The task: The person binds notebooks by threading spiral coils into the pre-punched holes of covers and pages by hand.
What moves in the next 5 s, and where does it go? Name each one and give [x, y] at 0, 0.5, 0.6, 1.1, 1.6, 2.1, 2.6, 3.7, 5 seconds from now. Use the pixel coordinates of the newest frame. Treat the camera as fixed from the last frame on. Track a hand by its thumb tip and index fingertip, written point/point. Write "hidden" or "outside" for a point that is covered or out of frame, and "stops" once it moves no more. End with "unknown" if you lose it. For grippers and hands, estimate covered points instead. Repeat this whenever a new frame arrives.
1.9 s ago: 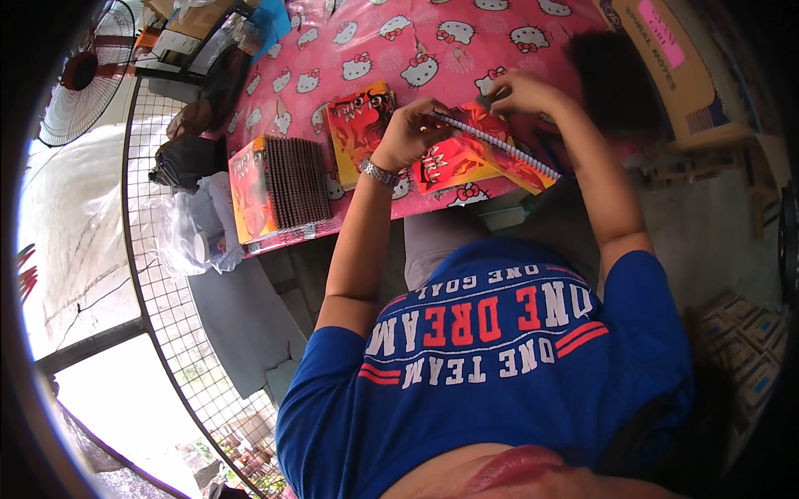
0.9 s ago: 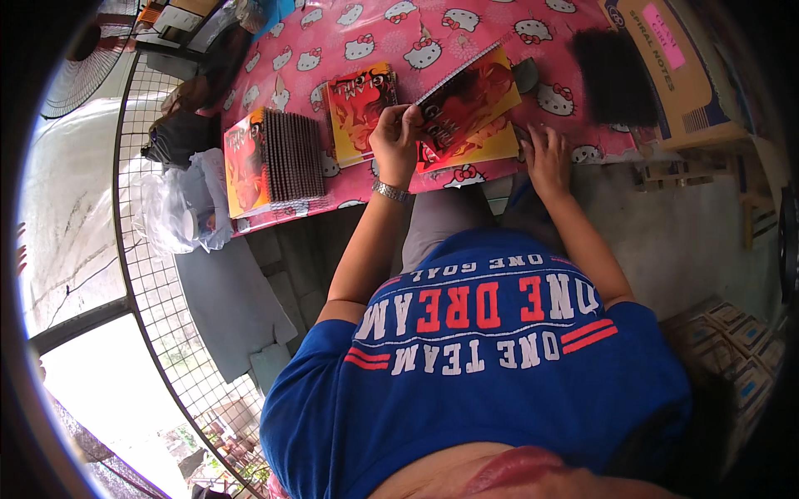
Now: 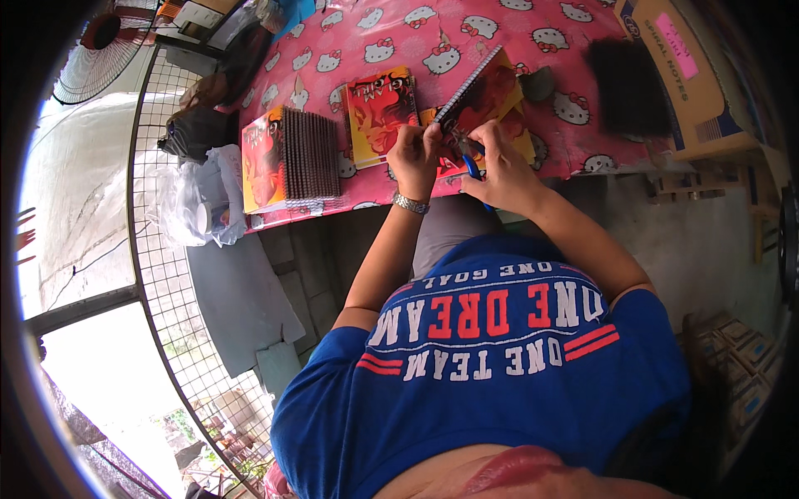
red and yellow notebook: [482, 100] [484, 102] [485, 101] [381, 101] [376, 110] stops
red and yellow notebook: [514, 137] [514, 137] [514, 137] [514, 137] [514, 137] [493, 130] [501, 104] [491, 108] [485, 104]
blue-handled pliers: [467, 152] [455, 147] [457, 149] [556, 127] [580, 133] stops
black spiral coil: [468, 84] [471, 95] [472, 94] [341, 107] hidden hidden hidden hidden hidden
black spiral coil: hidden hidden hidden hidden hidden hidden [627, 76] [558, 141] [558, 139]
left hand: [434, 128]/[426, 134] [431, 141]/[428, 130] [431, 143]/[430, 127] [352, 139]/[350, 134] [421, 106]/[400, 87] [465, 101]/[459, 86] [473, 108]/[485, 99] [508, 137]/[504, 121] [511, 135]/[524, 112]
right hand: [465, 173]/[472, 131] [458, 169]/[452, 136] [457, 169]/[452, 137] [543, 134]/[553, 113] [580, 92]/[587, 79] [619, 86]/[623, 83] [623, 75]/[625, 64] [562, 147]/[556, 134] [556, 143]/[545, 126]

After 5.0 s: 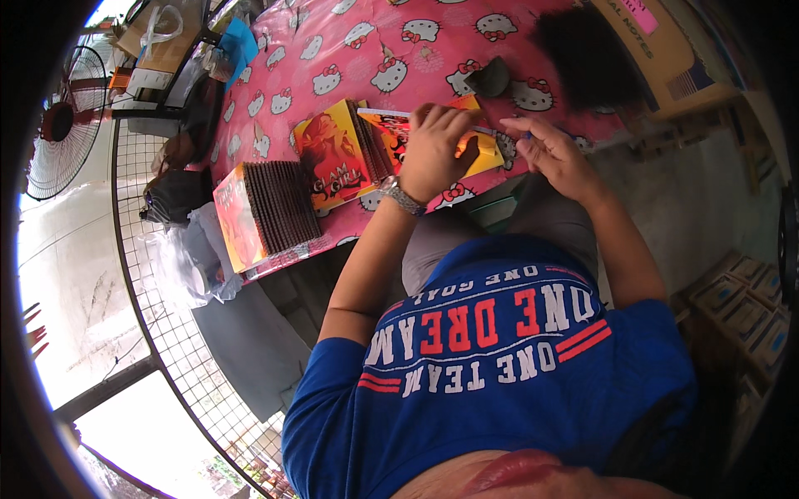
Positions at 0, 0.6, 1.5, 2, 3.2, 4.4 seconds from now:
red and yellow notebook: [427, 132] [425, 133] [444, 135] [449, 133] [442, 147] [446, 159]
grey-green rubber pad: [488, 79] [481, 85] [515, 89] [520, 87] [520, 87] [514, 146]
black spiral coil: [522, 137] [491, 144] [503, 154] [519, 146] [514, 155] [498, 171]
left hand: [472, 143]/[480, 117] [483, 159]/[481, 141] [485, 158]/[480, 135] [486, 141]/[479, 126] [482, 158]/[486, 139] [477, 173]/[464, 150]
right hand: [520, 143]/[505, 126] [484, 94]/[483, 73] [507, 91]/[512, 70] [523, 152]/[529, 155] [518, 158]/[513, 145] [531, 166]/[482, 141]

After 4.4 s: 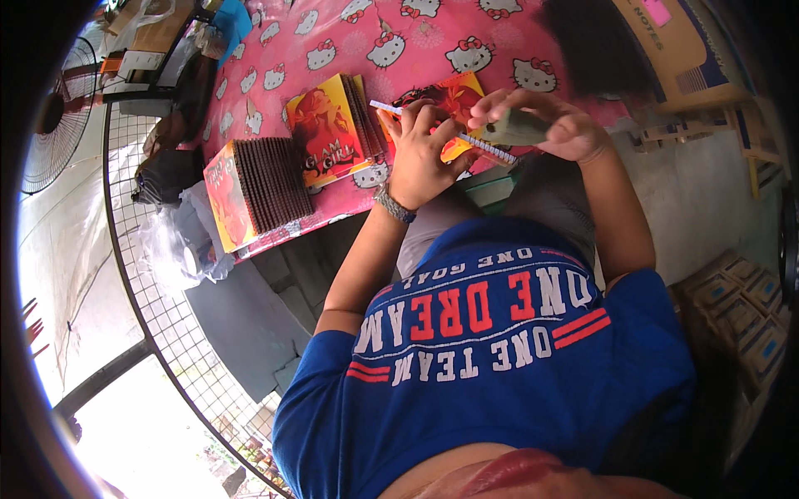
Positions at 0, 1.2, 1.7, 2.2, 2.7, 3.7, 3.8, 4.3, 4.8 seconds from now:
red and yellow notebook: [443, 137] [451, 135] [454, 127] [459, 131] [454, 129] [477, 141] [477, 140] [480, 138] [452, 93]
grey-green rubber pad: [516, 127] [476, 110] [497, 92] [510, 81] [519, 74] [474, 109] [481, 99] [458, 106] [477, 89]
black spiral coil: [497, 152] [476, 140] [469, 118] [480, 128] [469, 124] [482, 137] [481, 137] [481, 132] [449, 72]
left hand: [475, 153]/[462, 129] [454, 144]/[438, 118] [445, 128]/[436, 108] [438, 132]/[433, 114] [424, 128]/[409, 113] [450, 135]/[437, 110] [451, 134]/[438, 108] [450, 131]/[437, 102] [395, 106]/[390, 93]
right hand: [532, 148]/[481, 120] [497, 120]/[458, 98] [466, 125]/[476, 105] [467, 108]/[470, 110] [514, 72]/[530, 61] [474, 114]/[454, 104] [498, 90]/[455, 101] [467, 111]/[455, 106] [516, 59]/[516, 46]

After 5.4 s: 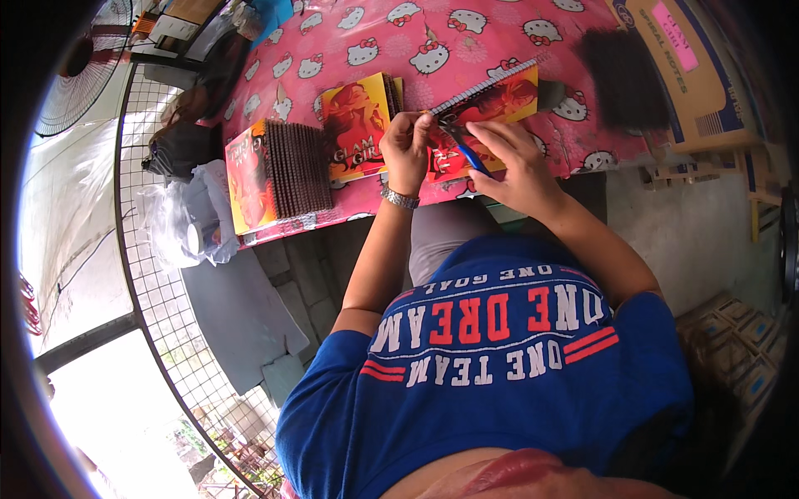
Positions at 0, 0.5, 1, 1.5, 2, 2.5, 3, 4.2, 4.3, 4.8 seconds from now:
red and yellow notebook: [489, 104] [498, 103] [386, 127] [366, 124] stops
red and yellow notebook: [462, 152] [462, 152] [462, 152] [462, 152] [491, 135] [493, 121] [497, 127] [482, 127] [480, 133] [497, 132]
grey-green rubber pad: [551, 94] [551, 94] [551, 94] [551, 94] [551, 94] [551, 94] [551, 94] [531, 87] [529, 106] [555, 146]
blue-handled pliers: [467, 150] [472, 149] [572, 146] [591, 148] stops
black spiral coil: [484, 86] [484, 88] [382, 107] hidden hidden hidden hidden hidden hidden hidden
black spiral coil: hidden hidden hidden hidden [567, 94] [555, 138] [559, 136] [524, 144] [524, 149] [537, 159]
left hand: [430, 122]/[421, 113] [430, 127]/[430, 120] [342, 91]/[347, 79] [485, 106]/[484, 97] [474, 98]/[478, 87] [504, 136]/[509, 124] [517, 138]/[518, 128] [509, 148]/[501, 127] [507, 155]/[497, 132] [517, 164]/[509, 136]
right hand: [479, 171]/[472, 125] [463, 169]/[455, 128] [566, 157]/[561, 129] [594, 82]/[600, 76] [570, 96]/[559, 82] [555, 137]/[543, 124] [568, 125]/[558, 113] [524, 100]/[536, 84] [537, 123]/[514, 101] [570, 161]/[527, 128]

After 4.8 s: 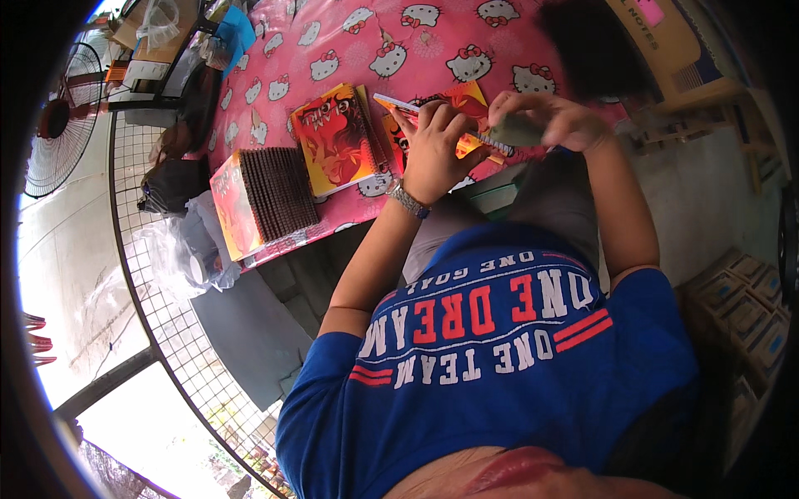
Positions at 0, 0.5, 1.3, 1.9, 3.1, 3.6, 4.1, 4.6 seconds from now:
red and yellow notebook: [442, 132] [440, 137] [455, 139] [458, 142] [435, 102] [445, 96] [437, 100] [332, 138]
grey-green rubber pad: [516, 131] [496, 134] [479, 126] [450, 114] [512, 64] stops
blue-handled pliers: [543, 130] [543, 130] [543, 130] hidden [541, 132] [411, 156] [414, 172] [558, 124]
black spiral coil: [503, 147] [495, 148] [482, 143] [466, 136] [435, 75] [436, 83] [426, 86] [302, 151]
left hand: [486, 155]/[471, 129] [485, 156]/[466, 130] [469, 147]/[448, 124] [421, 132]/[416, 115] [389, 119]/[391, 117] [399, 126]/[396, 120] [379, 136]/[381, 128] [319, 180]/[303, 168]
right hand: [535, 144]/[487, 118] [532, 151]/[483, 124] [516, 142]/[465, 117] [479, 121]/[429, 108] [542, 147]/[544, 116] [437, 162]/[419, 125] [426, 162]/[415, 143] [562, 89]/[567, 76]

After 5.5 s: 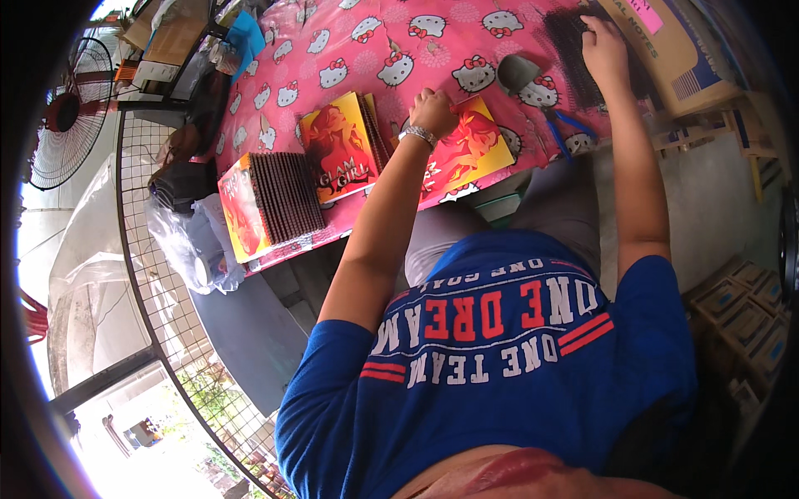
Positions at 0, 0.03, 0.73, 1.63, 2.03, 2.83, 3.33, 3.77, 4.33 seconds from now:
red and yellow notebook: [459, 147] [459, 149] [439, 129] [435, 131] [431, 135] [434, 133] [450, 140] [444, 138] [444, 137]
grey-green rubber pad: [518, 72] [518, 72] [518, 72] [518, 72] [518, 72] [492, 95] [524, 136] [518, 132] [468, 118]
black spiral coil: hidden hidden [523, 130] [519, 132] [502, 140] [489, 153] [499, 159] [490, 155] [475, 144]
left hand: [454, 115]/[447, 102] [453, 116]/[447, 103] [461, 133]/[469, 122] [480, 135]/[489, 120] [488, 144]/[491, 132] [474, 155]/[465, 134] [483, 166]/[472, 143] [483, 164]/[469, 139] [459, 149]/[444, 126]
right hand: [584, 28]/[584, 14] [580, 28]/[580, 16] [525, 129]/[516, 119] [520, 140]/[514, 127] [510, 112]/[504, 101] [500, 115]/[486, 98] [520, 146]/[495, 145] [513, 142]/[487, 139] [476, 128]/[464, 121]

